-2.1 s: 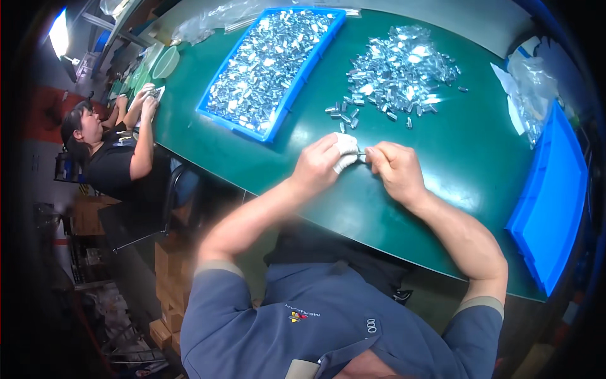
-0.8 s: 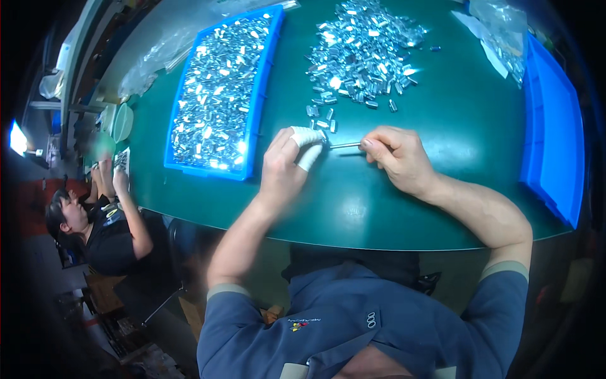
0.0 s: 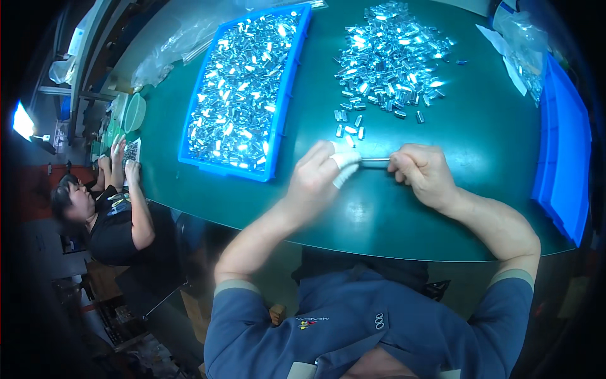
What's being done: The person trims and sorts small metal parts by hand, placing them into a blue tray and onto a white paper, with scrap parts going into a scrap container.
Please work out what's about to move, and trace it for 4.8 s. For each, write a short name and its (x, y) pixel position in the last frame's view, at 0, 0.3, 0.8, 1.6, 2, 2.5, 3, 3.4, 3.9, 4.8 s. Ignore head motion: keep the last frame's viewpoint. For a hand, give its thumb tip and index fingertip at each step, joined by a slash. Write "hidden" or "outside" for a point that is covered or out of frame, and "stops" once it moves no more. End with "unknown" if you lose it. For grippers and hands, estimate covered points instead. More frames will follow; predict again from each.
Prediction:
thin metal rod tool: (377, 159) (374, 154) (371, 153) (371, 152) (378, 148) (377, 162) (372, 147) (367, 150) (368, 148) (372, 147)
small shiny metal sleeve: hidden hidden hidden (350, 139) (358, 144) (370, 167) (338, 144) hidden hidden hidden
small shiny metal sleeve: hidden hidden hidden hidden hidden hidden hidden hidden (333, 122) (358, 145)
left hand: (353, 167)/(354, 156) (240, 96)/(236, 87) (326, 129)/(333, 111) (342, 137)/(345, 127) (351, 148)/(352, 137) (361, 173)/(362, 157) (336, 149)/(333, 138) (251, 80)/(249, 68) (326, 128)/(335, 119) (353, 151)/(356, 141)
right hand: (391, 156)/(392, 171) (392, 150)/(392, 168) (389, 150)/(389, 166) (389, 155)/(387, 163) (396, 146)/(390, 157) (384, 159)/(386, 174) (387, 148)/(388, 165) (383, 148)/(383, 165) (384, 147)/(384, 163) (388, 149)/(389, 157)

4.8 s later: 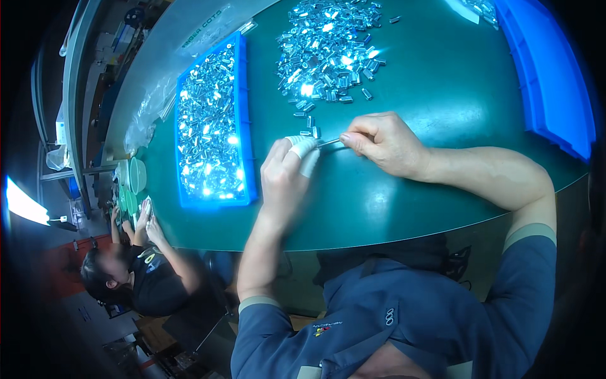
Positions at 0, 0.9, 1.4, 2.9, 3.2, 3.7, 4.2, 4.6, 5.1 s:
thin metal rod tool: (330, 142) (336, 152) (329, 144) (333, 161) (336, 172) (328, 167) (326, 166) (327, 165) (331, 161)
small shiny metal sleeve: (317, 145) (334, 154) hidden hidden hidden hidden hidden hidden hidden
small shiny metal sleeve: hidden hidden (294, 146) (325, 165) (334, 172) hidden hidden hidden hidden
small shiny metal sleeve: (315, 133) (315, 133) (315, 133) (315, 133) (315, 133) (315, 133) (315, 133) (305, 157) (322, 165)
left hand: (315, 152)/(313, 143) (330, 160)/(327, 152) (238, 137)/(229, 126) (330, 170)/(319, 163) (340, 176)/(329, 170) (256, 189)/(246, 188) (299, 178)/(292, 163) (313, 162)/(303, 153) (320, 172)/(314, 166)
right hand: (344, 139)/(352, 145) (339, 150)/(360, 153) (341, 135)/(356, 151) (343, 154)/(357, 156) (342, 175)/(361, 171) (342, 165)/(356, 167) (340, 165)/(356, 166) (338, 166)/(355, 165) (339, 159)/(350, 159)

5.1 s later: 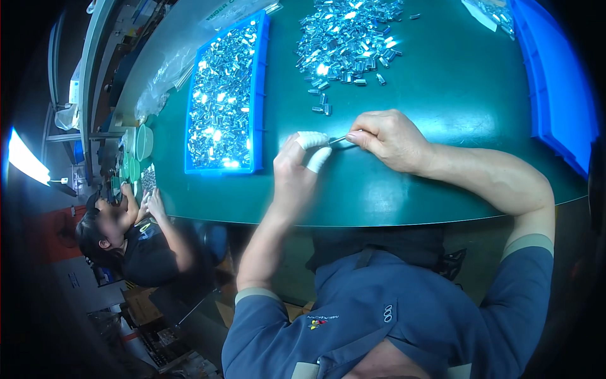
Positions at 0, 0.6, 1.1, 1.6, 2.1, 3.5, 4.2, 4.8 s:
thin metal rod tool: (339, 138) (347, 149) (336, 143) (335, 141) (337, 127) (340, 144) (333, 140) (343, 116)
small shiny metal sleeve: (329, 142) (345, 153) hidden hidden hidden hidden hidden hidden
small shiny metal sleeve: (317, 109) (317, 109) (317, 109) (318, 116) (318, 133) (334, 147) hidden hidden
left hand: (327, 149)/(322, 142) (346, 160)/(338, 151) (249, 157)/(243, 153) (314, 123)/(310, 115) (318, 141)/(312, 129) (334, 154)/(330, 143) (310, 130)/(304, 118) (325, 126)/(321, 117)
right hand: (347, 136)/(358, 139) (347, 151)/(369, 155) (346, 138)/(368, 149) (346, 137)/(361, 143) (352, 122)/(359, 132) (348, 144)/(363, 147) (347, 136)/(358, 146) (358, 112)/(361, 120)

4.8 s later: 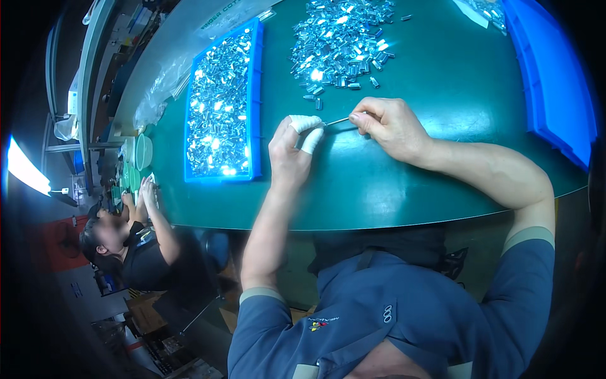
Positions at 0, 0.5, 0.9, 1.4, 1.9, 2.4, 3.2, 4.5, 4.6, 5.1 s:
thin metal rod tool: (338, 120) (346, 131) (337, 130) (335, 131) (339, 114) (340, 121) hidden (340, 109) (343, 118) (354, 146)
small shiny metal sleeve: (321, 126) (342, 133) hidden hidden hidden hidden hidden hidden hidden hidden
small shiny metal sleeve: (318, 104) (318, 104) (318, 104) (318, 104) (315, 116) (326, 125) hidden hidden hidden hidden
small shiny metal sleeve: hidden hidden hidden hidden hidden hidden hidden (326, 115) (329, 120) (342, 149)
left hand: (321, 131)/(316, 123) (337, 137)/(333, 130) (299, 149)/(295, 142) (305, 125)/(295, 115) (315, 124)/(310, 113) (331, 130)/(326, 121) (343, 142)/(337, 132) (324, 125)/(320, 118) (326, 129)/(321, 123) (341, 157)/(334, 148)
right hand: (353, 116)/(356, 123) (349, 127)/(365, 140) (349, 121)/(362, 139) (347, 122)/(359, 140) (353, 110)/(356, 120) (354, 117)/(356, 125) (346, 136)/(365, 141) (355, 110)/(362, 121) (357, 117)/(366, 127) (361, 141)/(369, 150)

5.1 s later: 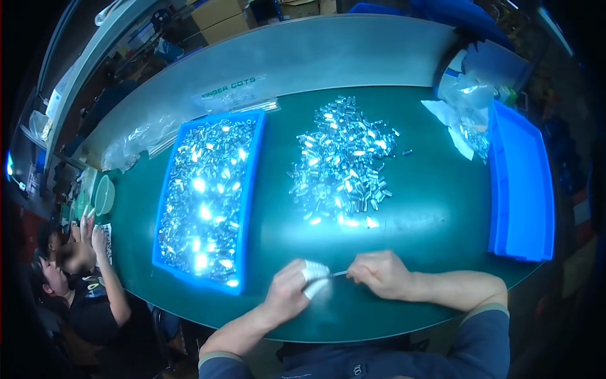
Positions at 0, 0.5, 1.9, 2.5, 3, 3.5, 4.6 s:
thin metal rod tool: (340, 274) (340, 281) (336, 255) hidden hidden hidden hidden
left hand: (327, 281)/(324, 275) (333, 289)/(330, 280) (193, 218)/(187, 213) (317, 162)/(306, 145) (325, 193)/(327, 174) (399, 139)/(393, 118) (379, 219)/(383, 209)
right hand: (349, 271)/(352, 276) (346, 283)/(351, 281) (347, 248)/(354, 258) (334, 282)/(346, 275) (329, 287)/(342, 278) (324, 295)/(337, 285) (323, 301)/(331, 289)

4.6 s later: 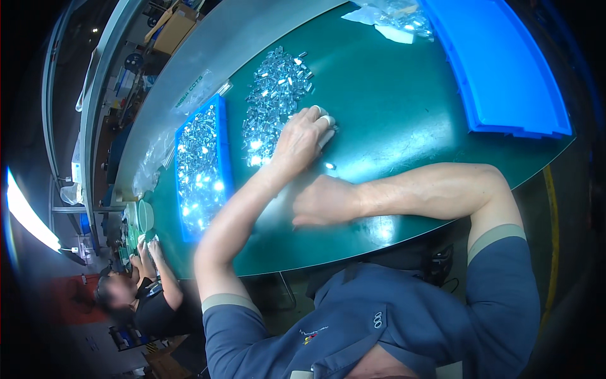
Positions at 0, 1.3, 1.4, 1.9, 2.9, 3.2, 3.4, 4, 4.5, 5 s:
thin metal rod tool: hidden (294, 179) (293, 179) (297, 190) (288, 192) (292, 193) (295, 196) (287, 197) (290, 212) (289, 209)
left hand: (331, 135)/(330, 124) (281, 192)/(279, 183) (282, 193)/(280, 184) (291, 199)/(286, 189) (279, 201)/(274, 191) (282, 206)/(280, 194) (288, 207)/(285, 195) (263, 205)/(260, 196) (240, 175)/(235, 162) (257, 186)/(254, 180)
right hand: (298, 225)/(308, 213) (297, 171)/(307, 174) (298, 171)/(308, 174) (304, 188)/(315, 193) (300, 190)/(307, 188) (301, 190)/(309, 188) (302, 192)/(317, 195) (298, 193)/(314, 201) (300, 207)/(312, 206) (299, 209)/(315, 205)

